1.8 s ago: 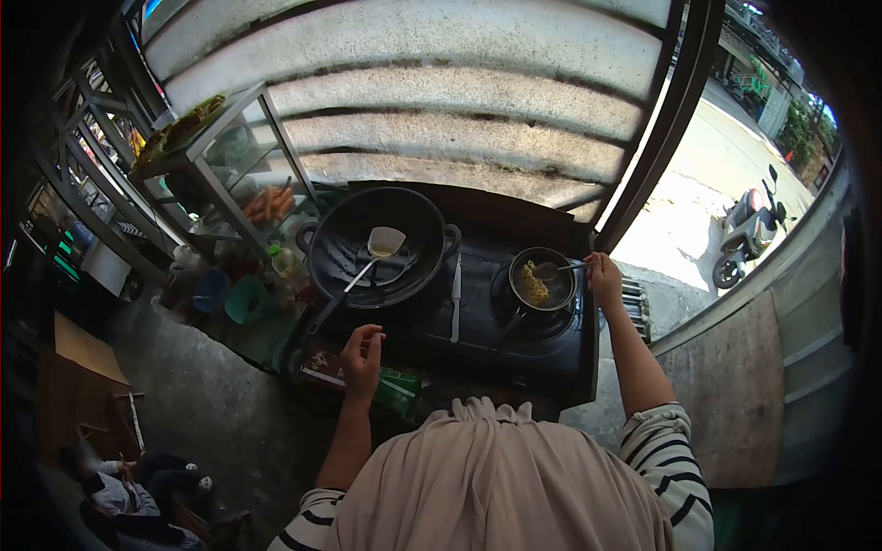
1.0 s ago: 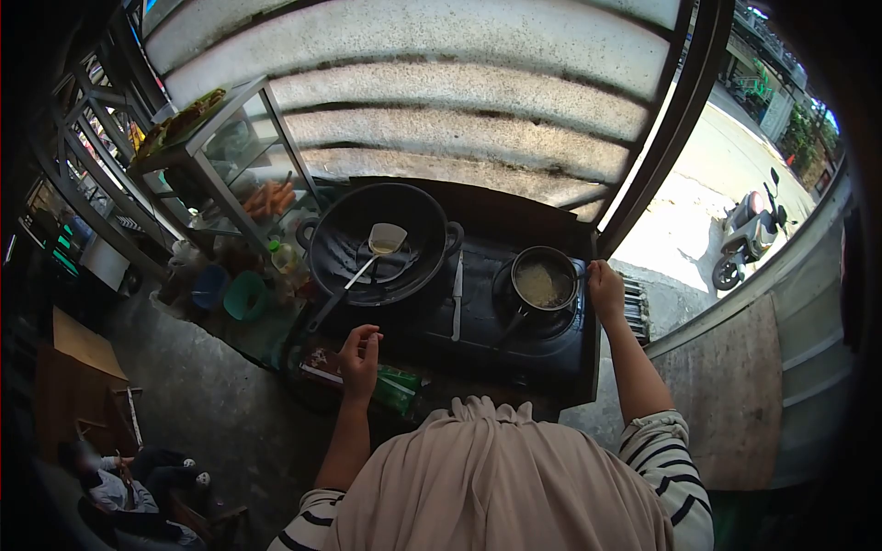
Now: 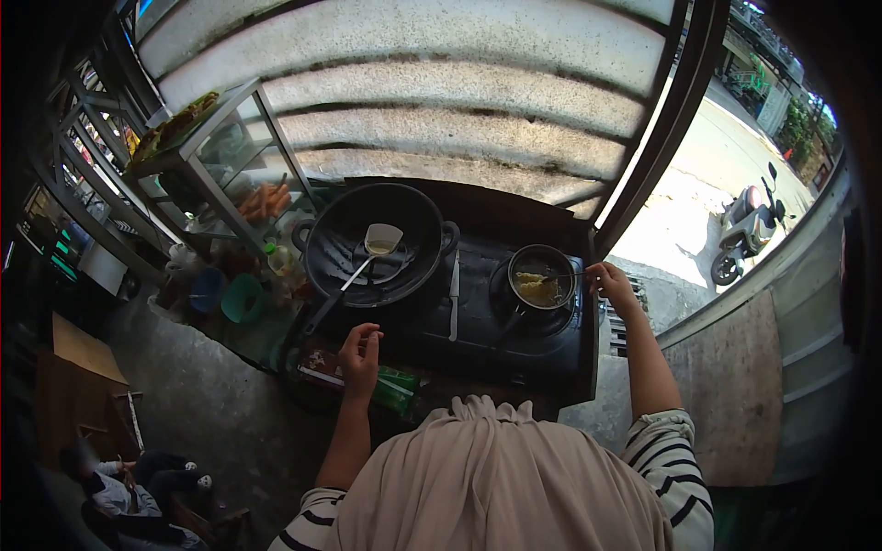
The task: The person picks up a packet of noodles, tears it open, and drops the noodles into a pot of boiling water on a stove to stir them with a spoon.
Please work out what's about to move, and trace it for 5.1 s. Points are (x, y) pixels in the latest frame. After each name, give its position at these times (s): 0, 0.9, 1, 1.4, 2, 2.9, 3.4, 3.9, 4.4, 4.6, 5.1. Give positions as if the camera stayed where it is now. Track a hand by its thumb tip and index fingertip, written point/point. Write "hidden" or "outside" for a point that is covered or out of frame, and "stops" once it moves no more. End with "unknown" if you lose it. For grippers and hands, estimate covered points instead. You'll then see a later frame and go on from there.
metal spoon: (562, 277) (571, 283) (574, 286) (569, 284) (567, 280) (559, 279) (568, 293) (569, 283) (569, 276) (575, 274) (550, 295)
right hand: (598, 264)/(588, 271) (592, 267)/(583, 278) (598, 272)/(588, 280) (594, 272)/(584, 280) (582, 268)/(583, 277) (580, 280)/(577, 279) (586, 288)/(586, 290) (596, 274)/(591, 278) (585, 260)/(585, 265) (594, 257)/(589, 267) (561, 293)/(560, 292)

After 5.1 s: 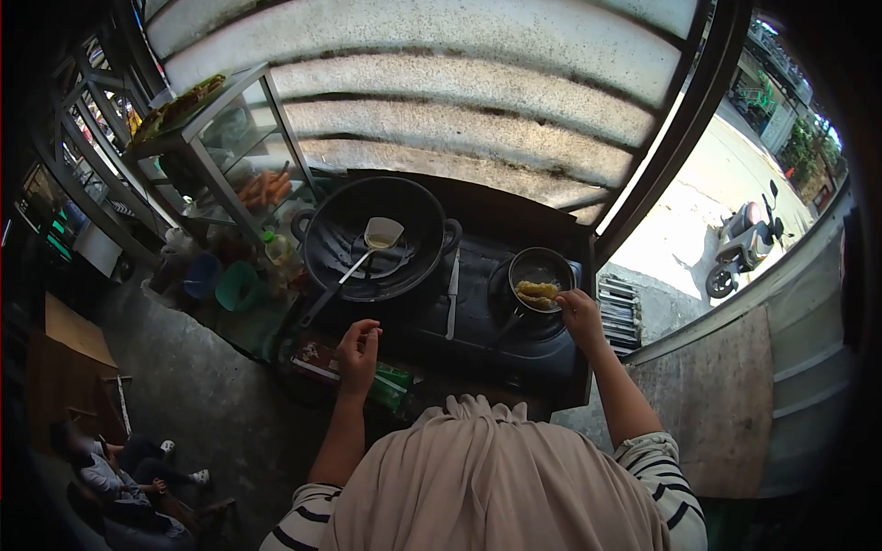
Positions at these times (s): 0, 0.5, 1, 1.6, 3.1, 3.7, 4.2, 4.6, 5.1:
metal spoon: (551, 299) (560, 303) (567, 291) (562, 291) (555, 291) (547, 296) (578, 313) (546, 359) (492, 399)
left hand: (374, 329)/(377, 324) (373, 331)/(376, 324) (374, 332)/(377, 326) (368, 332)/(371, 326) (372, 328)/(375, 321) (367, 333)/(371, 327) (382, 322)/(383, 317) (431, 353)/(430, 344) (391, 356)/(394, 351)
right hand: (562, 297)/(561, 297) (577, 287)/(573, 290) (589, 281)/(583, 288) (582, 290)/(581, 291) (561, 291)/(563, 292) (566, 301)/(566, 298) (605, 346)/(600, 340) (539, 396)/(540, 386) (466, 429)/(475, 423)

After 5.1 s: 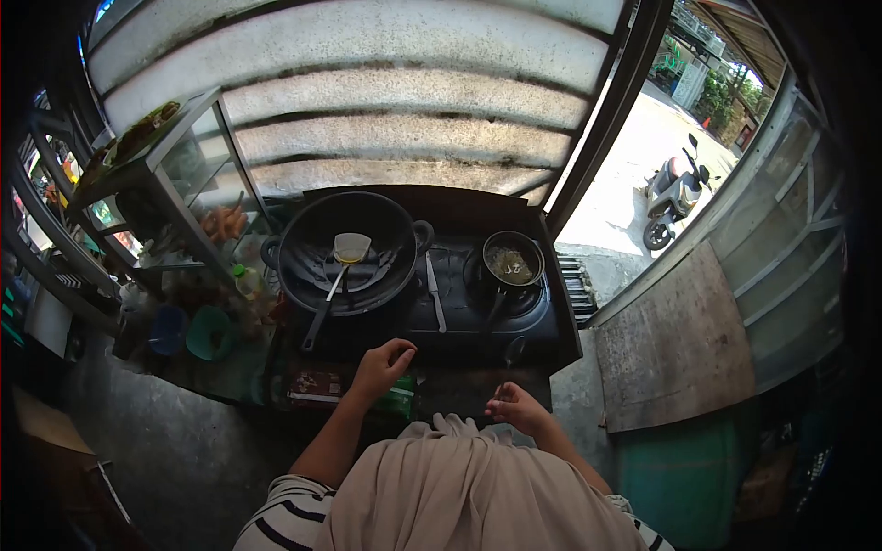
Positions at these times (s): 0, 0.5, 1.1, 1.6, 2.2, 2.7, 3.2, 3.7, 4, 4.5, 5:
metal spoon: (507, 369) (470, 423) (312, 434) (246, 403) (251, 364) (253, 358) (256, 362) (249, 357) (259, 360) (253, 366) (258, 405)
left hand: (412, 352)/(411, 348) (343, 435)/(343, 430) (179, 443)/(181, 439) (141, 425)/(143, 421) (133, 366)/(136, 363) (127, 325)/(130, 319) (141, 350)/(147, 338) (142, 359)/(146, 348) (141, 366)/(145, 354) (137, 366)/(143, 355) (153, 358)/(162, 348)
right hand: (493, 403)/(498, 396) (457, 459)/(460, 450) (312, 466)/(312, 456) (247, 430)/(248, 421) (242, 389)/(250, 383) (243, 381)/(251, 375) (246, 382)/(253, 377) (238, 380)/(247, 376) (249, 389)/(255, 377) (239, 385)/(247, 380) (248, 424)/(257, 420)

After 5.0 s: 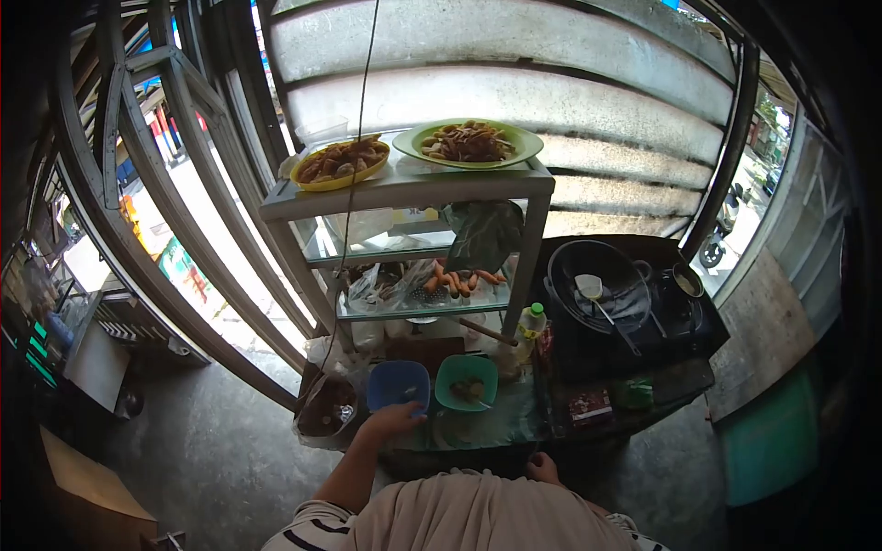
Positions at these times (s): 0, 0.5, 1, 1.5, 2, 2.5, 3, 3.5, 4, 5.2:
metal spoon: (537, 441) (587, 423) (634, 401) (694, 298) (712, 271) (704, 281) (704, 278) (709, 278) (701, 281) (695, 278)
left hand: (425, 422)/(422, 410) (572, 460)/(565, 449) (581, 417)/(572, 409) (604, 386)/(593, 387) (636, 381)/(625, 381) (639, 372)/(632, 369) (632, 383)/(627, 380) (640, 370)/(635, 368) (633, 390)/(629, 387) (632, 388)/(628, 385)
right hand: (529, 463)/(533, 457) (622, 487)/(624, 479) (637, 427)/(634, 414) (699, 317)/(696, 318) (724, 273)/(723, 278) (716, 270)/(712, 273) (712, 276)/(709, 276) (717, 272)/(714, 273) (707, 273)/(706, 275) (701, 271)/(701, 274)

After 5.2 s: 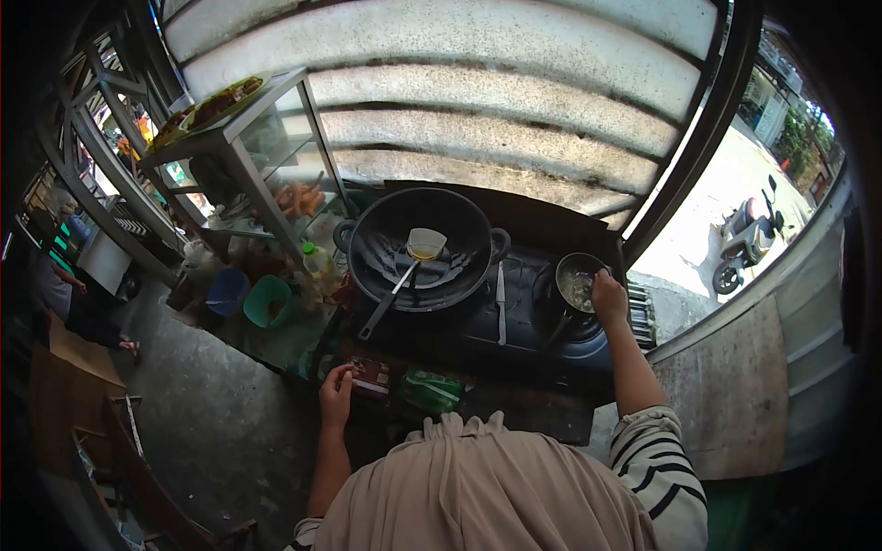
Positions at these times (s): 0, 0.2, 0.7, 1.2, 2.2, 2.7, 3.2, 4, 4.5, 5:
metal spoon: (586, 282) (599, 285) (609, 287) (623, 278) (597, 281) (604, 286) (590, 281) (613, 293) (609, 287) (598, 293)
block of yellow instant noodles: (577, 289) (583, 290) (580, 283) (594, 274) (579, 289) stops
right hand: (599, 275)/(602, 280) (611, 270)/(613, 275) (633, 281)/(625, 285) (654, 274)/(646, 278) (609, 276)/(610, 276) (624, 274)/(618, 281) (608, 269)/(604, 274) (637, 279)/(631, 287) (627, 275)/(628, 279) (613, 282)/(615, 286)

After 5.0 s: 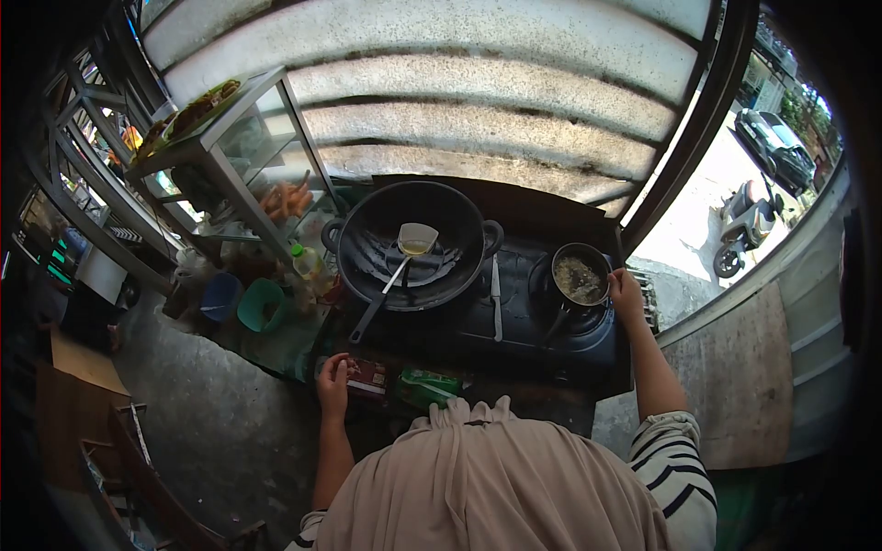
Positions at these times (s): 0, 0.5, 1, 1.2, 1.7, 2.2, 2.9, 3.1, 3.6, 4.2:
right hand: (611, 273)/(614, 277) (625, 273)/(618, 281) (634, 275)/(627, 280) (636, 271)/(629, 276) (631, 268)/(626, 275) (619, 268)/(619, 268) (621, 272)/(619, 269) (623, 273)/(622, 270) (608, 257)/(605, 258) (620, 266)/(619, 268)

